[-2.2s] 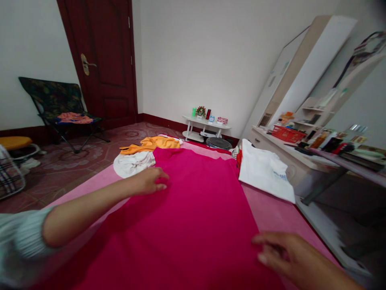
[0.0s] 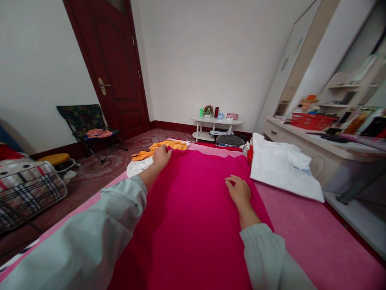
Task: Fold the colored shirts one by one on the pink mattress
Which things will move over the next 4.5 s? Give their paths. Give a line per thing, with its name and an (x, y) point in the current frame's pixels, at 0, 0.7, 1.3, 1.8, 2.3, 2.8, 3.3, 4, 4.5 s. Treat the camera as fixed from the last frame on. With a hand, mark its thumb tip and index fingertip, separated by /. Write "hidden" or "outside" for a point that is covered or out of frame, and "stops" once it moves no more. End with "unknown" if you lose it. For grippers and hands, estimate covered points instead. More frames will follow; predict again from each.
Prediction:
magenta buttoned shirt: (196, 209) (192, 223) (195, 226) (209, 220) (210, 216) (210, 207) (213, 201) (211, 199) (210, 197)
left hand: (171, 149)/(169, 151) (164, 211)/(160, 202) (151, 235)/(140, 233) (172, 253)/(169, 247) unknown
right hand: (228, 181)/(225, 180) (212, 179)/(213, 171) (211, 166)/(213, 161) (207, 171)/(206, 168) (214, 165)/(214, 165) (218, 166)/(224, 162) (211, 161)/(211, 160) (199, 156)/(200, 155) unknown

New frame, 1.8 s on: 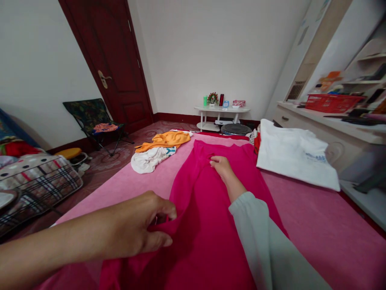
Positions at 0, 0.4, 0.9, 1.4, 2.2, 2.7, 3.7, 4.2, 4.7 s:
magenta buttoned shirt: (211, 209) (213, 204) (213, 196) (216, 190) (215, 189) (213, 187) (222, 194) (211, 193) (212, 194)
right hand: (210, 161)/(209, 158) (218, 154)/(218, 154) (222, 155)/(228, 152) (214, 151)/(215, 150) (202, 146)/(203, 145) unknown

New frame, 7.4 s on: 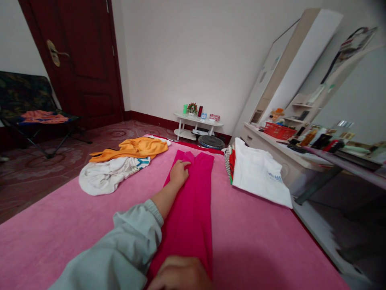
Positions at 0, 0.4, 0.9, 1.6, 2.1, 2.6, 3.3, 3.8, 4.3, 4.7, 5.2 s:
magenta buttoned shirt: (191, 205) (191, 203) (192, 202) (192, 202) (190, 212) (182, 227) (180, 246) (180, 254) (180, 256) (181, 249) (181, 263)
left hand: (187, 169)/(191, 163) (186, 170)/(192, 162) (187, 169)/(191, 164) (186, 168)/(190, 165) (186, 167)/(187, 161) (176, 194)/(181, 178) outside unknown
right hand: (156, 273)/(153, 276) (206, 156)/(205, 151) unknown

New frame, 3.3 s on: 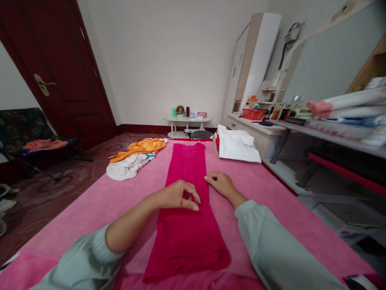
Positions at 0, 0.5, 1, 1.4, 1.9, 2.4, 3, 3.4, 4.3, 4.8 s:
magenta buttoned shirt: (187, 189) (187, 190) (187, 189) (188, 192) (187, 187) (186, 171) (187, 171) (188, 169) (189, 173) (189, 172)
left hand: (198, 211)/(200, 206) (204, 268)/(203, 263) (191, 250)/(195, 245) (166, 201)/(179, 199) (169, 218)/(179, 221) (175, 164)/(173, 165) (175, 170)/(172, 164) (194, 172)/(195, 167) (201, 176)/(196, 164) (200, 176)/(195, 166)
right hand: (206, 178)/(211, 185) (206, 183)/(207, 186) (209, 183)/(209, 186) (211, 188)/(203, 182) (201, 223)/(188, 216) unknown

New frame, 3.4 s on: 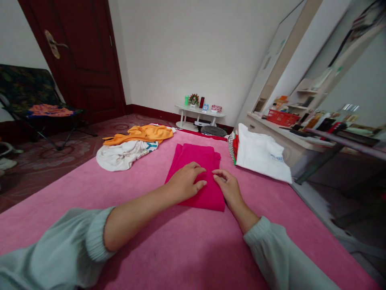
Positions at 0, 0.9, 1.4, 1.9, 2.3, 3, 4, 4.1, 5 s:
magenta buttoned shirt: (197, 174) (195, 177) (195, 177) (194, 178) (193, 175) (193, 177) (192, 178) (193, 185) (193, 185)
left hand: (205, 183)/(206, 173) (212, 188)/(208, 169) (212, 188)/(205, 171) (210, 187)/(200, 165) (210, 186)/(199, 165) (210, 207)/(205, 179) (175, 182)/(164, 184) (176, 188)/(161, 194) (170, 202)/(172, 200)
right hand: (213, 177)/(213, 174) (213, 152)/(213, 156) (196, 154)/(193, 153) (186, 147)/(184, 147) (189, 150)/(186, 145) (219, 183)/(216, 178) (220, 214)/(216, 212) (217, 220)/(215, 221) (181, 145)/(182, 147)

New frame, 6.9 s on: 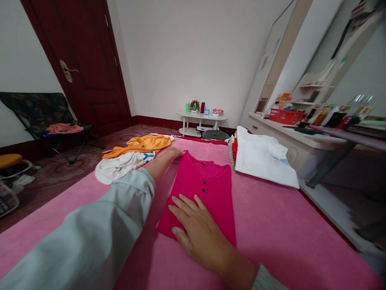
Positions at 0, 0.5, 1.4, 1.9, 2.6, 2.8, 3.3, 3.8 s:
magenta buttoned shirt: (202, 193) (202, 195) (205, 196) (201, 200) (201, 204) (202, 205) (200, 203) (202, 198)
left hand: (186, 148)/(185, 150) (189, 155)/(186, 158) (217, 182)/(213, 176) (215, 181)/(214, 179) (220, 184)/(219, 187) (220, 186)/(220, 189) (199, 158)/(200, 160) (205, 163)/(207, 167)
right hand: (173, 229)/(168, 208) (173, 228)/(169, 206) (188, 213)/(179, 213) (237, 166)/(229, 161) (235, 170)/(229, 168) (237, 170)/(231, 170) (219, 173)/(221, 176) (222, 174)/(221, 171)

